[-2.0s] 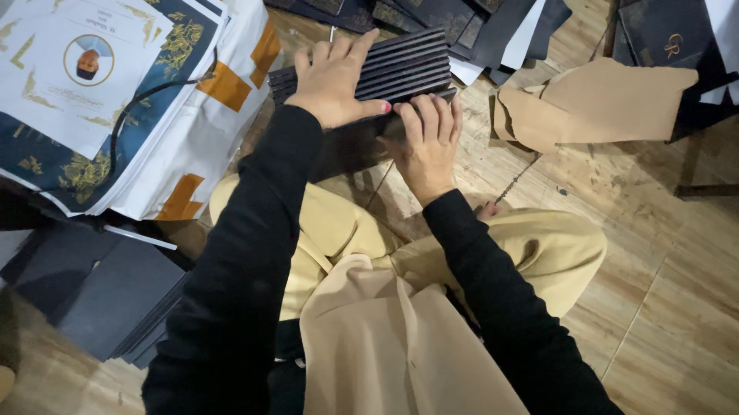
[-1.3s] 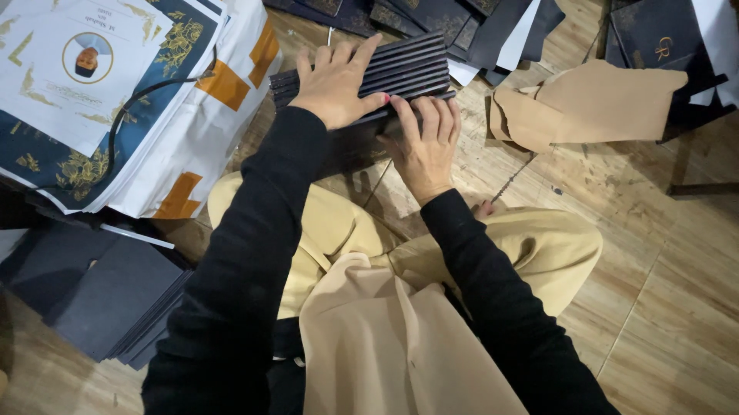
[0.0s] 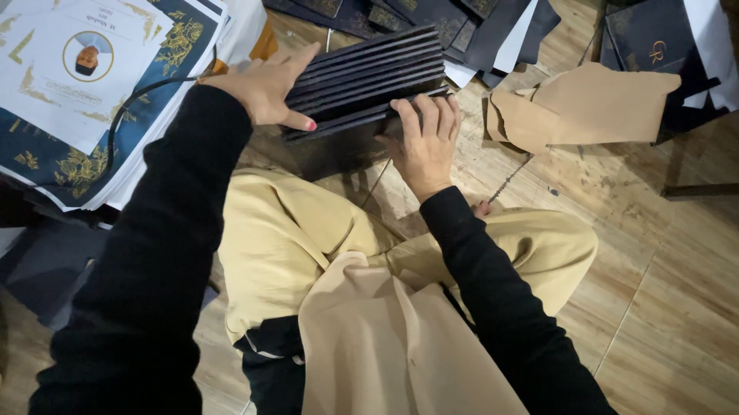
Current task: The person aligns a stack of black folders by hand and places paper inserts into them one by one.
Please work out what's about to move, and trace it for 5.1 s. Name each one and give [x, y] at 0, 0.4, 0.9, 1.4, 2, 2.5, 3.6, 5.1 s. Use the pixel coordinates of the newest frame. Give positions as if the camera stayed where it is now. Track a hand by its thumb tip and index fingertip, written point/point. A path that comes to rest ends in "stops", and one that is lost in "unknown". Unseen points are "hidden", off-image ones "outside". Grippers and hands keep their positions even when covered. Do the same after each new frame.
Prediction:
left hand: [314, 127]/[317, 42] [310, 135]/[317, 50] [350, 94]/[318, 49] [367, 102]/[320, 45] [366, 115]/[329, 67] [330, 135]/[340, 79] [370, 100]/[347, 60] [291, 139]/[321, 91]

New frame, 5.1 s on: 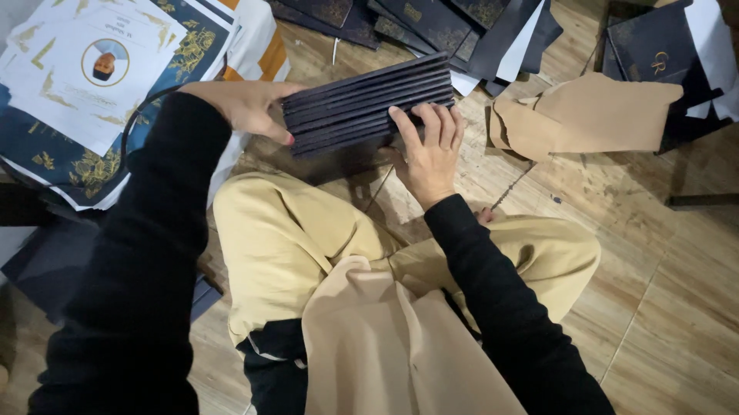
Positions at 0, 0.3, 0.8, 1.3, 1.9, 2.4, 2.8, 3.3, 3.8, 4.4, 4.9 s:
left hand: [296, 144]/[326, 99] [390, 165]/[370, 60] [391, 143]/[393, 69] [391, 140]/[392, 67] [378, 143]/[387, 65] [390, 142]/[385, 64] [400, 126]/[381, 59] [381, 93]/[371, 60] [368, 99]/[363, 65] [316, 115]/[328, 79] [295, 135]/[327, 84]
right hand: [376, 142]/[396, 110] [383, 137]/[397, 105] [389, 136]/[405, 106] [409, 130]/[435, 98] [380, 144]/[386, 103] [397, 134]/[421, 92] [417, 136]/[431, 89] [369, 134]/[392, 94] [371, 145]/[392, 94] [369, 150]/[390, 96] [368, 152]/[392, 99]

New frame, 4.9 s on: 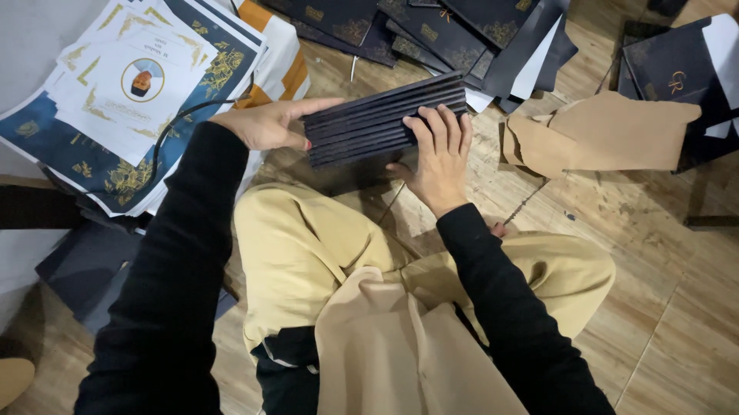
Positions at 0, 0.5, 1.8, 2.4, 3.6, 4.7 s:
left hand: [315, 152]/[347, 104] [408, 118]/[397, 96] [334, 140]/[350, 108] [399, 109]/[395, 92] [326, 123]/[353, 94] [326, 120]/[344, 105]

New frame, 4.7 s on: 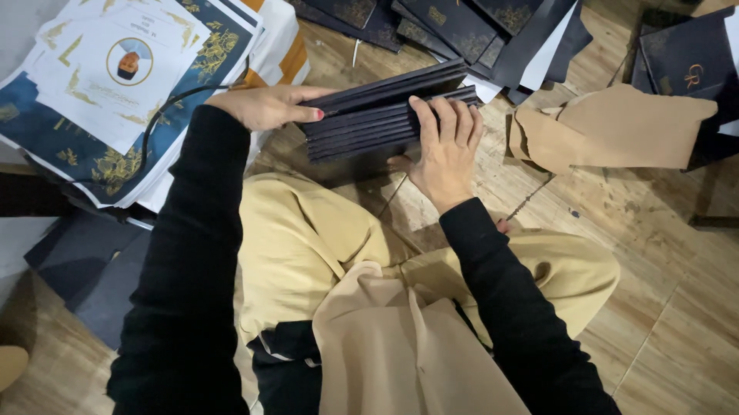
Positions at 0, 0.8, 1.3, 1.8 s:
left hand: [325, 111]/[345, 94] [383, 159]/[362, 74] [375, 155]/[360, 79] [388, 157]/[358, 82]
right hand: [391, 169]/[414, 101] [389, 161]/[400, 91] [354, 177]/[388, 95] [398, 151]/[441, 82]

